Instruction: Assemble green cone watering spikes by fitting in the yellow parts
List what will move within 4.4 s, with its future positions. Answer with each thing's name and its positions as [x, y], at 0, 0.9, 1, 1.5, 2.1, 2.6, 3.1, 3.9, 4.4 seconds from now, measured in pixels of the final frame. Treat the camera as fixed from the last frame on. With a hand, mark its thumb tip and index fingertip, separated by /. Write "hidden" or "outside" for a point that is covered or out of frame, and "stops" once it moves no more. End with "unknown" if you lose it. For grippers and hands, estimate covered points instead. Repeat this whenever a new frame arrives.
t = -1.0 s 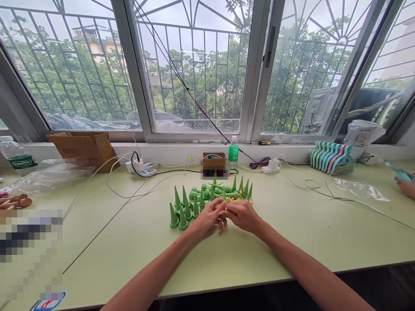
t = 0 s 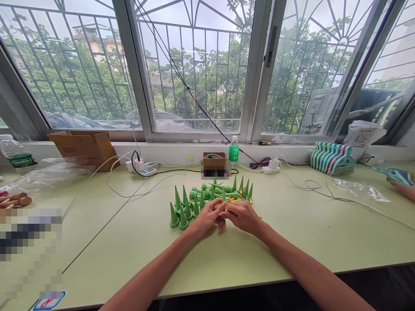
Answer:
green cone watering spike: [224, 202] [224, 203] [222, 204] [221, 211] [221, 212] [221, 216] [219, 215] stops
left hand: [228, 203]/[226, 209] [228, 200]/[226, 203] [226, 201]/[224, 196] [223, 213]/[226, 209] [223, 215]/[225, 212] [221, 215]/[223, 214] [219, 208]/[220, 211] [222, 202]/[222, 206] [223, 203]/[223, 207]
right hand: [222, 213]/[230, 219] [228, 200]/[236, 212] [232, 196]/[235, 210] [230, 196]/[237, 208] [230, 198]/[237, 208] [229, 197]/[238, 208] [229, 199]/[236, 209] [225, 209]/[222, 211] unknown

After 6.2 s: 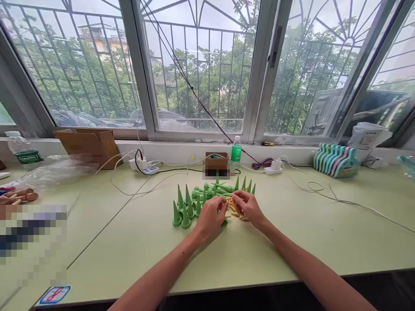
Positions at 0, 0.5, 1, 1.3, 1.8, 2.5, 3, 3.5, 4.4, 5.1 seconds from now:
green cone watering spike: [221, 214] [222, 215] [222, 215] [223, 215] [224, 217] [222, 209] [221, 205] stops
left hand: [228, 203]/[228, 208] [227, 208]/[225, 214] [229, 209]/[225, 219] [229, 210]/[227, 218] [229, 212]/[233, 217] [228, 203]/[232, 200] [225, 199]/[229, 196] [222, 197]/[227, 194] [226, 204]/[228, 194] [226, 204]/[228, 195]
right hand: [233, 195]/[232, 200] [238, 192]/[237, 197] [237, 192]/[240, 198] [236, 193]/[242, 198] [237, 193]/[242, 198] [238, 192]/[242, 198] [235, 194]/[239, 200] [235, 194]/[236, 199] [234, 196]/[234, 198] [231, 200]/[230, 200]

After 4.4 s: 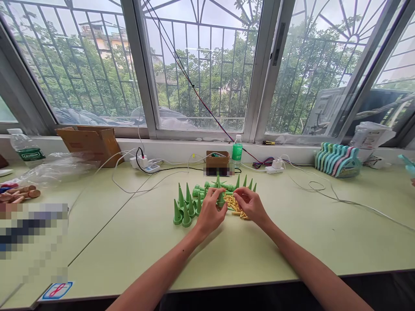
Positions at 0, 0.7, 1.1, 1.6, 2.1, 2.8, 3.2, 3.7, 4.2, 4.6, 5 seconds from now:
right hand: [235, 195]/[235, 197] [232, 199]/[231, 198] [231, 200]/[230, 200] [231, 200]/[230, 200] [230, 199]/[230, 201] [231, 198]/[233, 206] [231, 199]/[231, 202] [230, 200]/[230, 205] [230, 200]/[230, 203] [230, 202]/[229, 203] [231, 200]/[234, 209]

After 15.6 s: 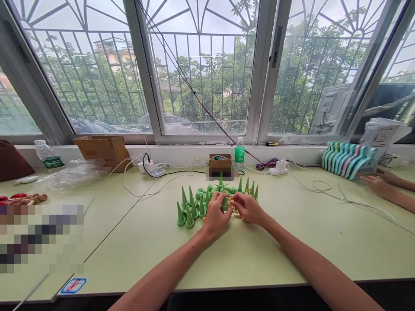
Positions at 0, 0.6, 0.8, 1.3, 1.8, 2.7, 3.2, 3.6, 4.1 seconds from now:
right hand: [231, 203]/[232, 205] [231, 202]/[239, 209] [232, 201]/[237, 208] [233, 200]/[234, 204] [233, 199]/[235, 205] [231, 203]/[234, 208] [231, 202]/[236, 210] [232, 202]/[239, 210] [234, 195]/[240, 207]

